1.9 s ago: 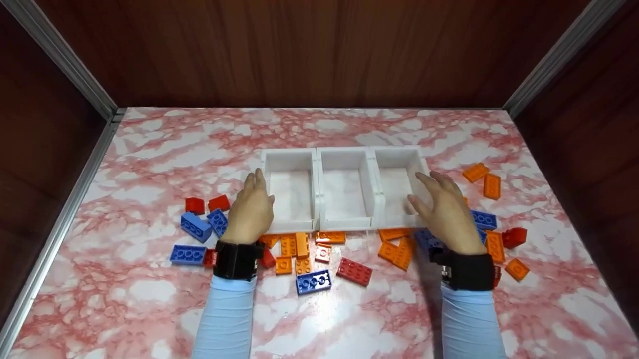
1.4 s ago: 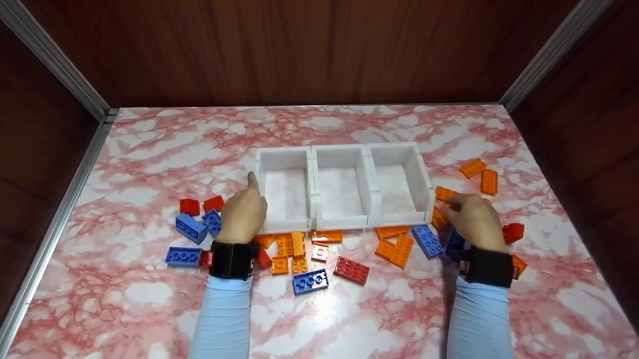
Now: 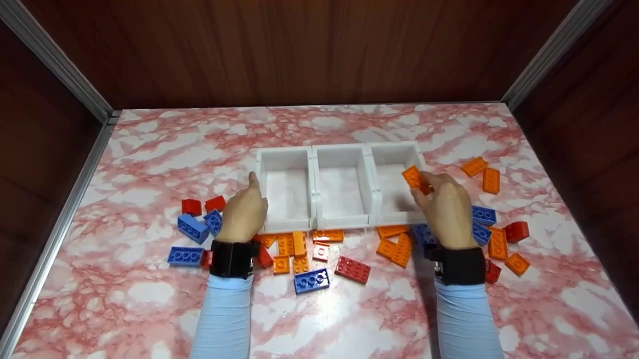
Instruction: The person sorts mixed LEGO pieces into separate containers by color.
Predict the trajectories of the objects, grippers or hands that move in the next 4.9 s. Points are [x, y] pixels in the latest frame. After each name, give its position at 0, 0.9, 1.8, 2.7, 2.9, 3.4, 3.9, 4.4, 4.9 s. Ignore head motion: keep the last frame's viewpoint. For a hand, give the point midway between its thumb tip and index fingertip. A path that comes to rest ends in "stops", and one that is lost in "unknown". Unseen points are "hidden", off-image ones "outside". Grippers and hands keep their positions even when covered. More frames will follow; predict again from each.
flat orange rectangular LEGO plate: [412, 178] [388, 199] stops
small square orange LEGO plate: [453, 206] [453, 206] hidden [447, 210] [455, 198] [416, 187] [400, 197] [391, 204] [391, 204]
right hand: [422, 178] [395, 193] [449, 185] [449, 206] [449, 194] [414, 182] [396, 192] [396, 191] [400, 197]

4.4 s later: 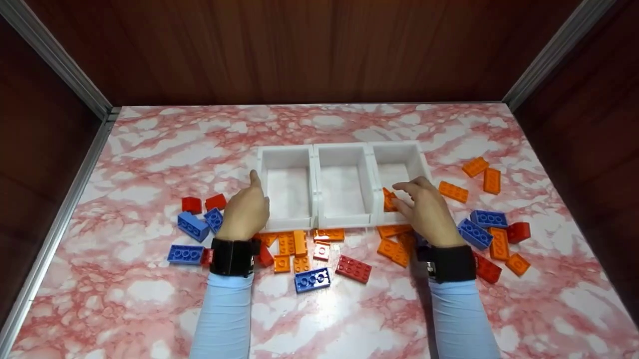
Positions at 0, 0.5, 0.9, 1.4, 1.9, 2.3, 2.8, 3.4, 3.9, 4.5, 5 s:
flat orange rectangular LEGO plate: [394, 230] [394, 230] [394, 230] [393, 241] [395, 247] [393, 248] [397, 246] [401, 174] [388, 169] stops
right hand: [398, 191] [401, 197] [395, 224] [394, 245] [401, 238] [391, 236] [395, 237] [399, 172] [389, 165] [405, 176] [407, 232]

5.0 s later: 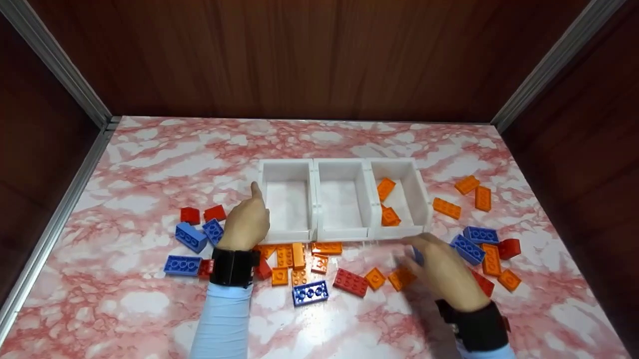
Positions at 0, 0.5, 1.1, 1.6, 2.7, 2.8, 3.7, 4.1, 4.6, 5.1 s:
flat orange rectangular LEGO plate: [402, 277] [401, 279] [397, 279] [402, 270] [404, 197] stops
left hand: [267, 191] [267, 191] [267, 191] [267, 191] [267, 191] [267, 192] [268, 191] [267, 191] [265, 200] [271, 250]
right hand: [404, 246] [403, 273] [397, 278] [402, 266] [401, 198] [400, 201] [436, 195] [429, 196] stops

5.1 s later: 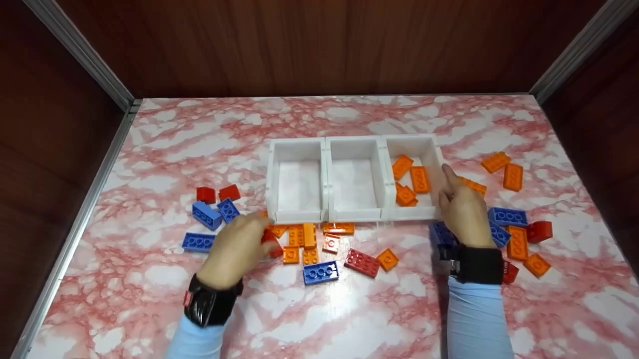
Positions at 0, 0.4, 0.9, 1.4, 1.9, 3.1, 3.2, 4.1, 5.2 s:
small red LEGO brick: [276, 249] [274, 246] [284, 241] [288, 231] [313, 199] [301, 204] stops
small red LEGO brick: [206, 194] [206, 194] [206, 194] [206, 194] [206, 194] [212, 194] [216, 193] [221, 183] [300, 194]
left hand: [281, 230] [284, 239] [294, 236] [300, 225] [321, 193] [221, 184] [224, 186] [239, 172] [311, 195]

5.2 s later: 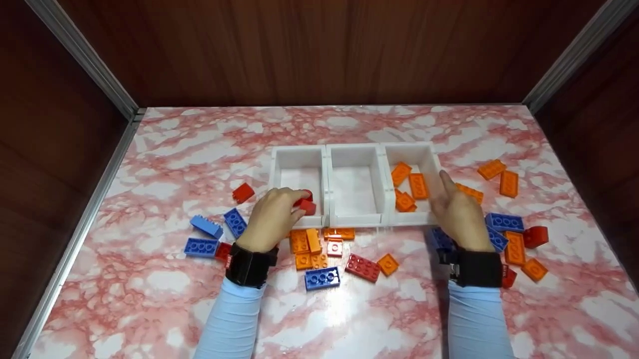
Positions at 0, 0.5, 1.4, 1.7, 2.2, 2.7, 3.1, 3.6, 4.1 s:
small red LEGO brick: [243, 193] [250, 191] [257, 213] [254, 201] [279, 190] [286, 207] stops
left hand: [312, 200] [270, 183] [267, 211] [264, 201] [288, 185] [290, 195] [288, 195] [279, 229] [277, 248]

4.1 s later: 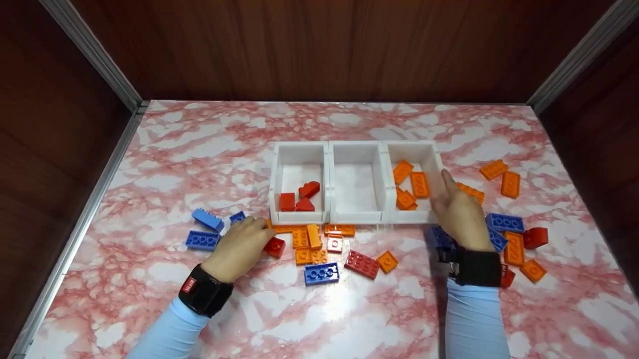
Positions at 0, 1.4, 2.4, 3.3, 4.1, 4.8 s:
long red LEGO brick: [273, 246] [312, 160] [309, 178] stops
long red LEGO brick: hidden [237, 251] [237, 251] [239, 249] [297, 159] [306, 169]
left hand: [278, 242] [311, 158] [252, 216] [247, 244] [304, 161] [295, 154]

